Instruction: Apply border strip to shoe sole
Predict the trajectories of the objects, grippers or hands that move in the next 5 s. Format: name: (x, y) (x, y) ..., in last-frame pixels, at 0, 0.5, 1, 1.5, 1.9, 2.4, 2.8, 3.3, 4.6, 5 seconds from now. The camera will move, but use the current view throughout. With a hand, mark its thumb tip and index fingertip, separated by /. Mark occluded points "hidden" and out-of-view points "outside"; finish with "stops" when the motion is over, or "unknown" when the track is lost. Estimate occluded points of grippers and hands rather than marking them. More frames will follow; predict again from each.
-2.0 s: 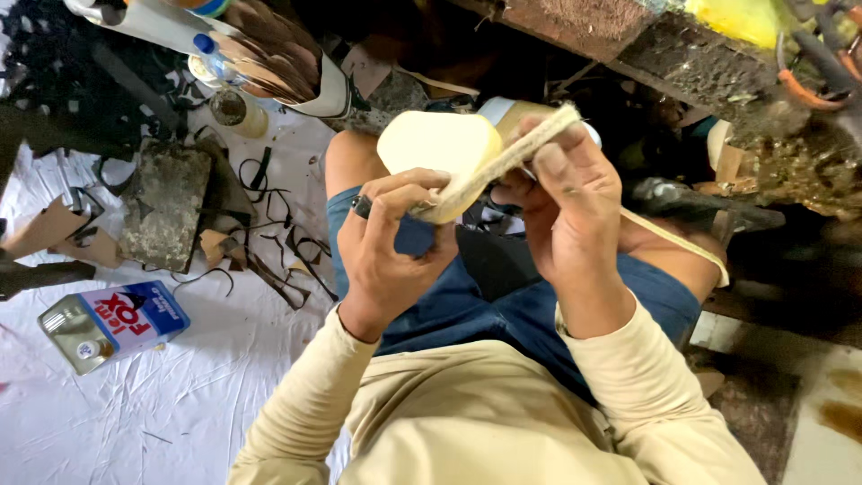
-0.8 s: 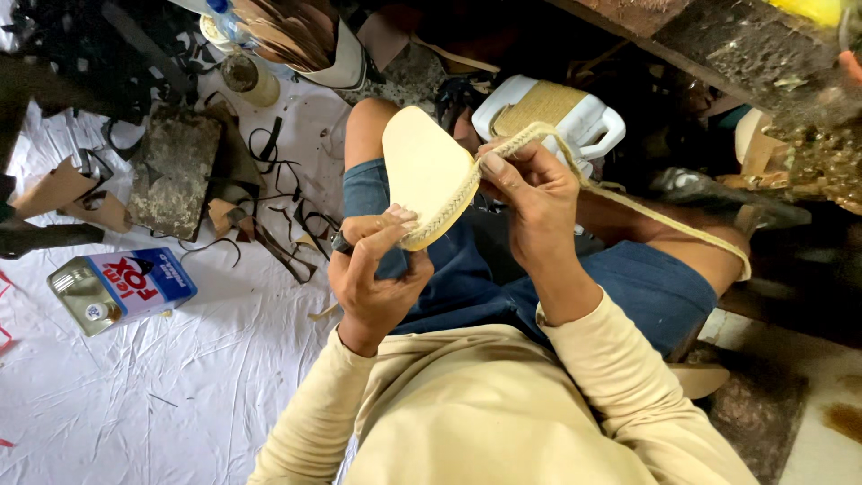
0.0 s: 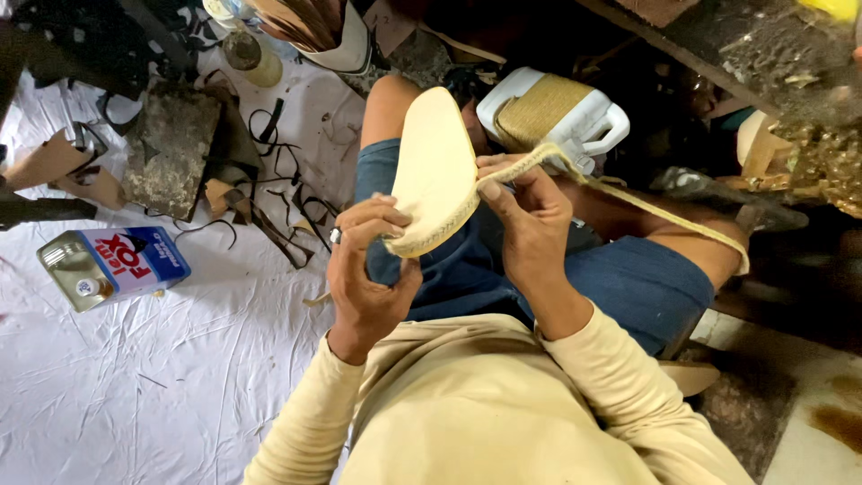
cream shoe sole: (434, 171) (441, 194) (458, 198) (460, 194) (469, 194) (474, 181) (476, 177) (463, 154) (438, 160) (459, 166)
braided jute border strip: (541, 154) (531, 225) (535, 218) (519, 198) (523, 202) (545, 193) (556, 153) (534, 128) (500, 138) (515, 138)
left hand: (413, 243)/(398, 235) (429, 288)/(413, 254) (430, 291)/(423, 271) (416, 283)/(415, 265) (421, 279)/(426, 261) (447, 257)/(447, 219) (443, 251)/(448, 216) (429, 235)/(437, 204) (438, 223)/(416, 160) (432, 231)/(429, 195)
right hand: (482, 182)/(486, 171) (472, 252)/(478, 241) (484, 241)/(492, 228) (461, 228)/(466, 217) (466, 230)/(469, 220) (509, 217)/(520, 178) (508, 170)/(517, 156) (489, 149)/(489, 142) (447, 165)/(456, 158) (493, 157)/(505, 152)

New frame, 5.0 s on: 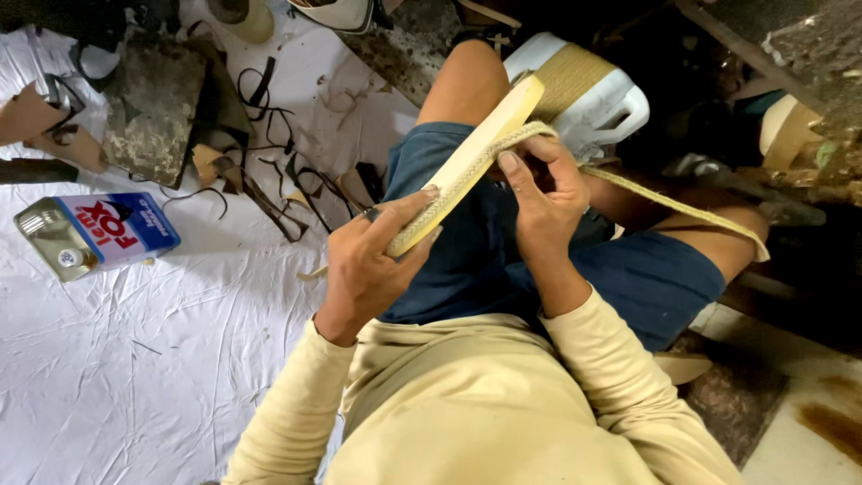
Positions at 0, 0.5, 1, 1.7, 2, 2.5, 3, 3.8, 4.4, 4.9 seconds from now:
cream shoe sole: (467, 162) (465, 159) (470, 166) (458, 160) (448, 152) (429, 141) (407, 143) (442, 141) stops
braided jute border strip: (532, 129) (522, 120) (543, 141) (614, 179) (580, 150) (644, 54) (497, 117) (509, 119) (548, 88) (544, 78)
left hand: (434, 231)/(432, 195) (427, 227)/(428, 178) (433, 229)/(440, 188) (410, 224)/(406, 148) (405, 214)/(413, 168) (364, 219)/(394, 153) (387, 187)/(386, 139) (433, 191)/(439, 146) (445, 175)/(448, 132) (439, 175)/(444, 130)
right hand: (506, 149)/(519, 144) (457, 175)/(513, 126) (438, 203)/(443, 190) (455, 206)/(489, 154) (589, 169)/(619, 138) (658, 89)/(667, 48) (513, 160)/(490, 182) (505, 136)/(495, 126) (528, 91)/(527, 82) (521, 81)/(518, 76)

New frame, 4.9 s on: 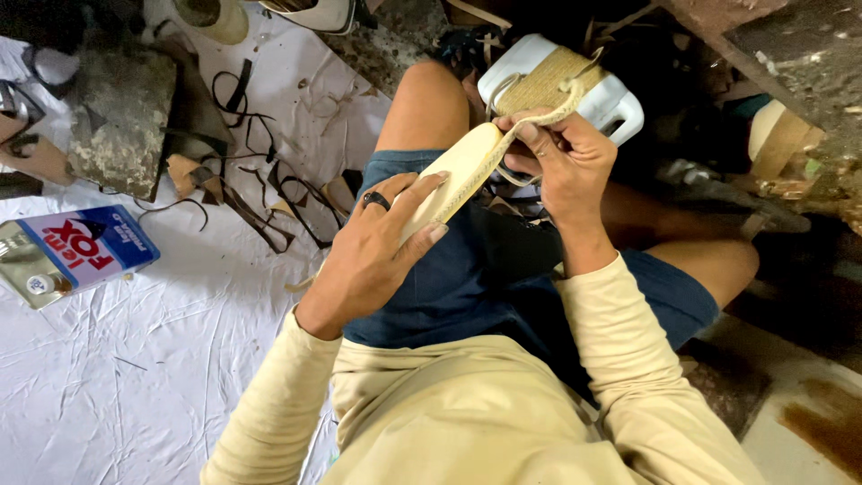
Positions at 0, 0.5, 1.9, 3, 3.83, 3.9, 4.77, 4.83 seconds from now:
cream shoe sole: (444, 189) (439, 192) (442, 228) (462, 239) (482, 203) (476, 203) (482, 219) (484, 217)
braided jute border strip: (545, 119) (541, 115) (594, 190) (558, 157) (569, 169) (566, 167) (556, 172) (558, 169)
left hand: (437, 225)/(441, 175) (447, 237)/(442, 164) (486, 268)/(468, 177) (500, 292)/(516, 197) (549, 245)/(545, 217) (539, 238)/(539, 221) (539, 256)/(536, 252) (538, 253)/(536, 245)
right hand: (521, 121)/(518, 115) (507, 121)/(507, 118) (561, 212)/(558, 187) (545, 167)/(532, 155) (562, 167)/(553, 172) (560, 168)/(551, 169) (546, 184)/(537, 183) (545, 182)/(536, 182)

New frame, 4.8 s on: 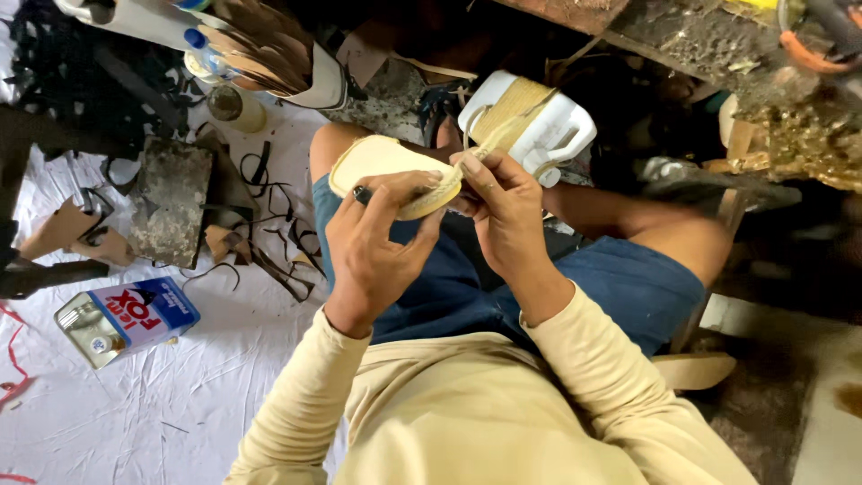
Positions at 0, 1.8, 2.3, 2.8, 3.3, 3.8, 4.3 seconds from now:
cream shoe sole: (388, 170) hidden hidden (177, 157) (325, 101) (329, 161) (258, 152)
braided jute border strip: (478, 152) (357, 161) (389, 145) (451, 171) (368, 196) (401, 117) (436, 114)
white jug wound with jute braid: (525, 124) (513, 99) (515, 120) stops
right hand: (469, 164)/(464, 166) (525, 133)/(546, 138) (541, 217)/(545, 207) (529, 289)/(521, 268) (410, 228)/(361, 208) (385, 152)/(411, 97) (492, 108)/(495, 92)

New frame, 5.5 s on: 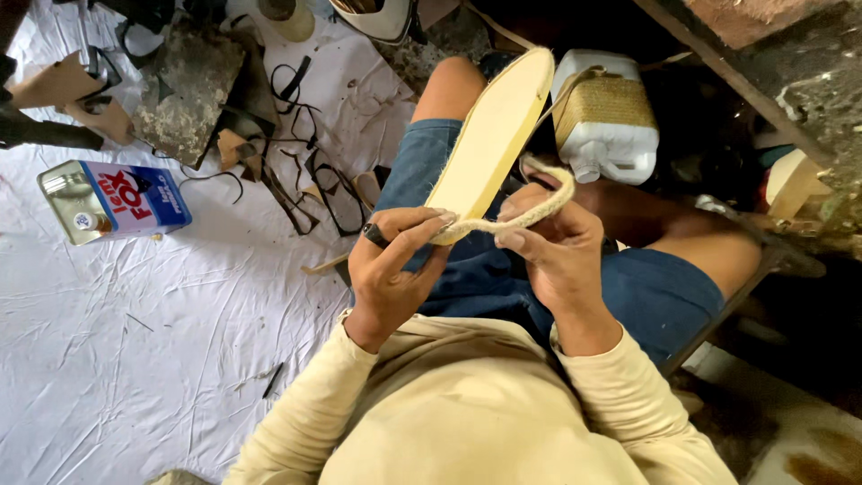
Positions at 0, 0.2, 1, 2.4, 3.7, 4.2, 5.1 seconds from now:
cream shoe sole: (493, 139) (488, 146) (488, 150) (486, 154) (497, 162) (535, 133) (506, 132)
braided jute border strip: (539, 212) (561, 217) (536, 174) (538, 209) (525, 223) (553, 227) (538, 190)
left hand: (453, 232)/(447, 223) (447, 238)/(442, 231) (437, 236)/(434, 227) (446, 229)/(440, 215) (449, 239)/(417, 186) (468, 244)/(421, 166) (435, 218)/(421, 172)
right hand: (505, 231)/(511, 210) (513, 221)/(522, 211) (485, 179)/(490, 184) (504, 202)/(502, 202) (472, 216)/(486, 213) (496, 217)/(511, 208) (488, 192)/(503, 190)

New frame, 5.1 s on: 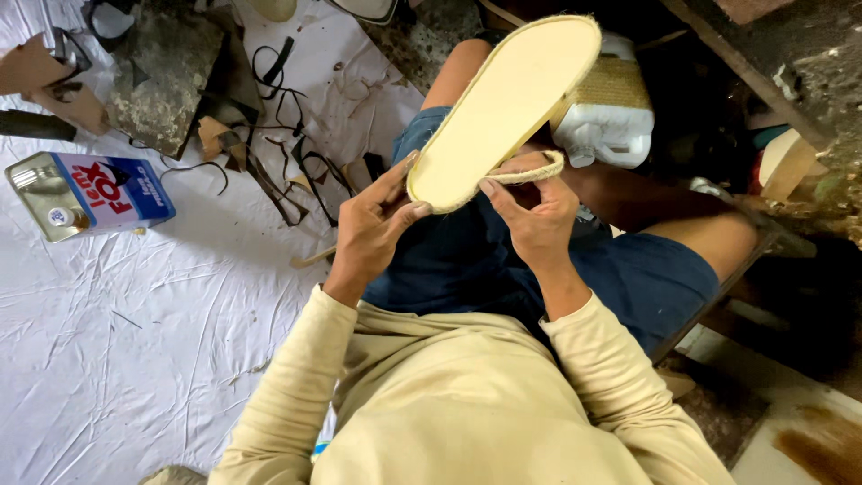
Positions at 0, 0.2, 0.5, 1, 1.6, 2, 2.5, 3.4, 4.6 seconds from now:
cream shoe sole: (501, 113) (506, 113) (510, 101) (517, 89) (514, 74) (505, 78) (503, 56) (508, 87) (490, 121)
braided jute border strip: (535, 174) (537, 176) (514, 173) (560, 117) (567, 84) (561, 77) (547, 54) (549, 96) (563, 101)
left hand: (427, 205)/(412, 157) (419, 199)/(417, 158) (468, 195)/(465, 149) (455, 182)/(459, 138) (448, 168)/(457, 125) (444, 167)/(456, 119) (476, 103)/(463, 96) (486, 137)/(481, 108) (472, 149)/(473, 144)
right hand: (483, 176)/(498, 174) (486, 180)/(502, 175) (463, 175)/(478, 166) (538, 129)/(548, 113) (537, 97)/(550, 89) (520, 85)/(538, 85) (514, 73)/(530, 71) (518, 111)/(532, 105) (562, 110)/(569, 116)

